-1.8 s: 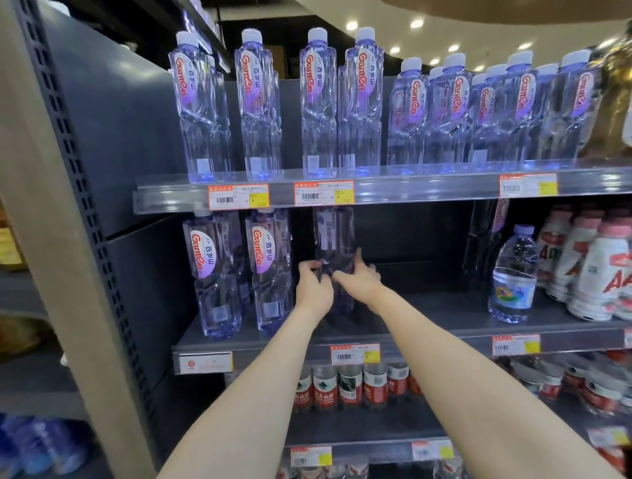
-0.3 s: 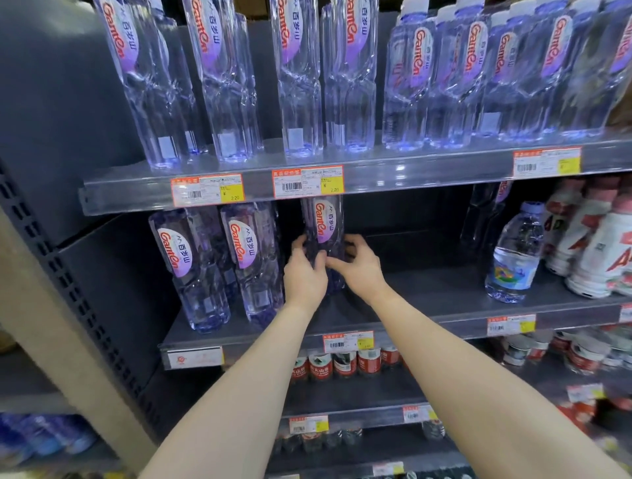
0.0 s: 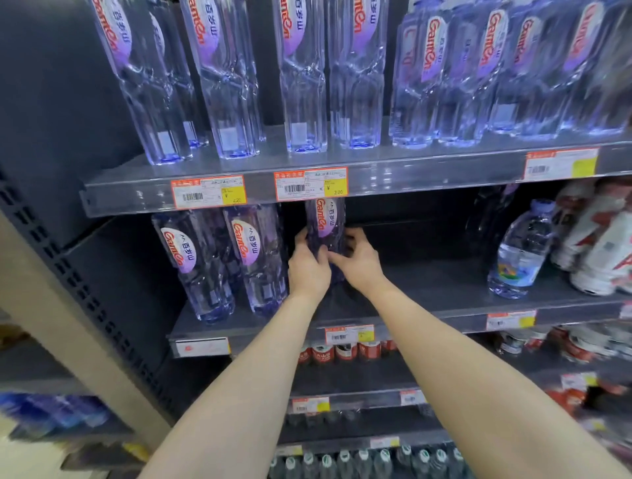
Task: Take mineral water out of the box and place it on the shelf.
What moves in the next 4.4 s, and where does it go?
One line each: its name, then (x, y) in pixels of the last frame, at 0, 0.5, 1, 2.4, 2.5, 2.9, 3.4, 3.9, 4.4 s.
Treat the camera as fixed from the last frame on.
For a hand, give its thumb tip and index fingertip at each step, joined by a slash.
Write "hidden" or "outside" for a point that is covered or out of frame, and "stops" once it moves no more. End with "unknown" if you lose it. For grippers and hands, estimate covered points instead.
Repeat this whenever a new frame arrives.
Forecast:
left hand: (321, 249)/(306, 229) (353, 330)/(349, 290) outside outside outside outside outside outside outside
right hand: (325, 255)/(341, 236) (403, 323)/(404, 286) outside outside outside outside outside outside outside

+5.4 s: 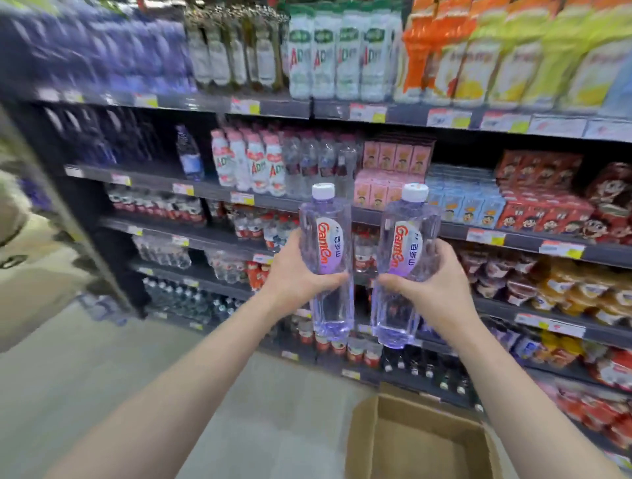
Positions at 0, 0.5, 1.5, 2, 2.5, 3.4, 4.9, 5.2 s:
clear purple Ganten water bottle: (328, 265) (19, 253) (6, 158) (64, 150) (92, 145) (100, 138) (107, 138) (107, 137)
clear purple Ganten water bottle: (403, 267) (110, 237) (44, 155) (78, 151) (107, 150) (126, 139) (150, 131) (154, 130)
left hand: (348, 278)/(322, 237) (53, 263)/(4, 215) (19, 166)/(6, 139) (71, 154)/(67, 130) (93, 144)/(101, 125) (106, 139)/(100, 115) (108, 142)/(102, 124) (109, 142)/(102, 123)
right hand: (382, 281)/(413, 249) (76, 245)/(135, 208) (38, 162)/(64, 148) (79, 154)/(106, 142) (114, 148)/(127, 143) (118, 133)/(146, 128) (149, 137)/(166, 125) (153, 135)/(171, 123)

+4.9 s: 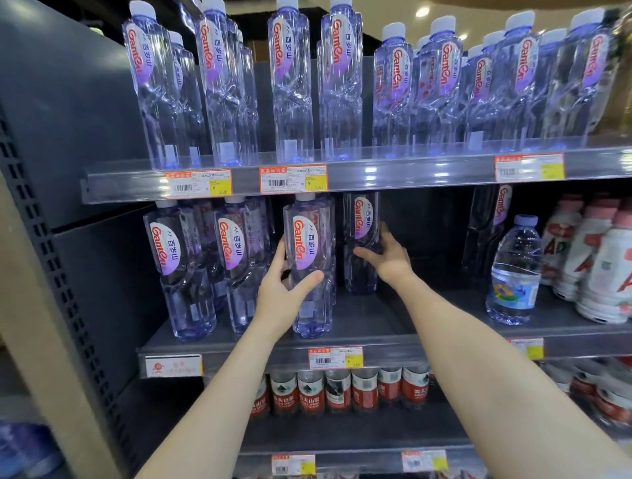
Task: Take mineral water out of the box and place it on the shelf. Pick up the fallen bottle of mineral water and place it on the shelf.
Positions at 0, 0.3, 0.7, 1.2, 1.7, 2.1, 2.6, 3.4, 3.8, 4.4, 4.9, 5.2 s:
left hand: (319, 274)/(285, 237) (326, 274)/(291, 235) (328, 272)/(289, 237) (322, 312)/(284, 275) (299, 420)/(292, 359) outside unknown
right hand: (353, 250)/(371, 226) (352, 246)/(373, 222) (351, 244)/(375, 220) (353, 266)/(375, 240) (403, 383)/(385, 338) outside unknown

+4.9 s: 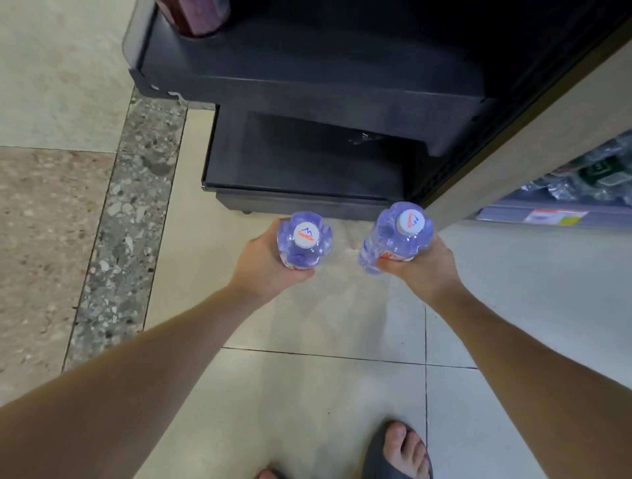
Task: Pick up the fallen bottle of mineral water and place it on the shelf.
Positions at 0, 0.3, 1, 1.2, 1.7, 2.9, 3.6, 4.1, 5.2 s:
clear purple Ganten water bottle: (397, 237) (404, 260) hidden hidden hidden hidden hidden hidden hidden
left hand: (313, 270)/(299, 236) (311, 292)/(298, 246) unknown
right hand: (376, 261)/(391, 237) (374, 293)/(399, 251) unknown

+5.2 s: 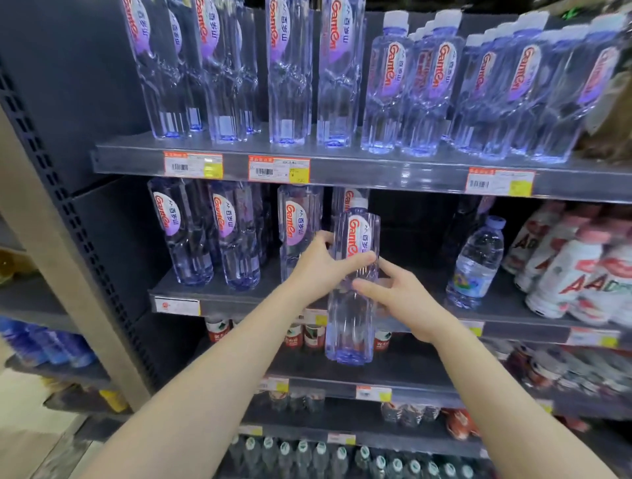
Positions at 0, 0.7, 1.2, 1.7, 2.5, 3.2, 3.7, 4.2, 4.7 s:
clear purple Ganten water bottle: (354, 283) (353, 240) stops
left hand: (378, 255)/(341, 238) (344, 249)/(331, 220) (344, 258)/(332, 230) (347, 259)/(330, 232) (345, 260)/(329, 234) (344, 261)/(335, 245) (292, 261)/(278, 239) (287, 262)/(278, 239) (229, 253)/(216, 242)
right hand: (355, 282)/(353, 255) (354, 249)/(356, 220) (352, 256)/(361, 222) (351, 259)/(364, 221) (349, 263)/(362, 225) (354, 263)/(367, 228) (295, 258)/(328, 236) (287, 255)/(312, 234) (254, 266)/(263, 259)

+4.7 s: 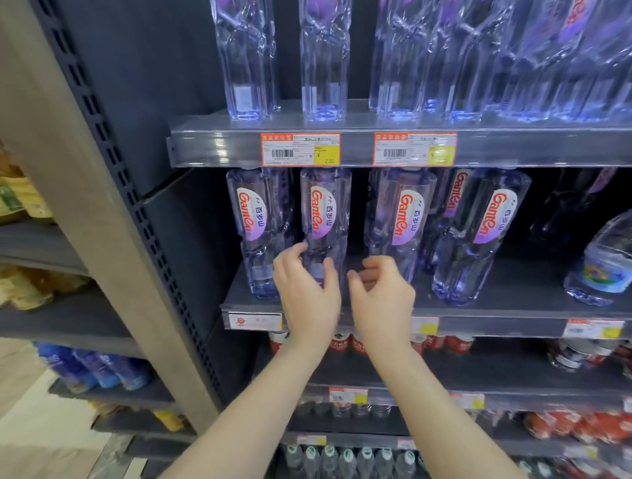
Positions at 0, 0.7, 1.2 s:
left hand: (325, 258)/(306, 245) (319, 265)/(295, 241) (262, 254)/(228, 230)
right hand: (358, 272)/(366, 263) (326, 274)/(342, 236) (284, 265)/(294, 242)

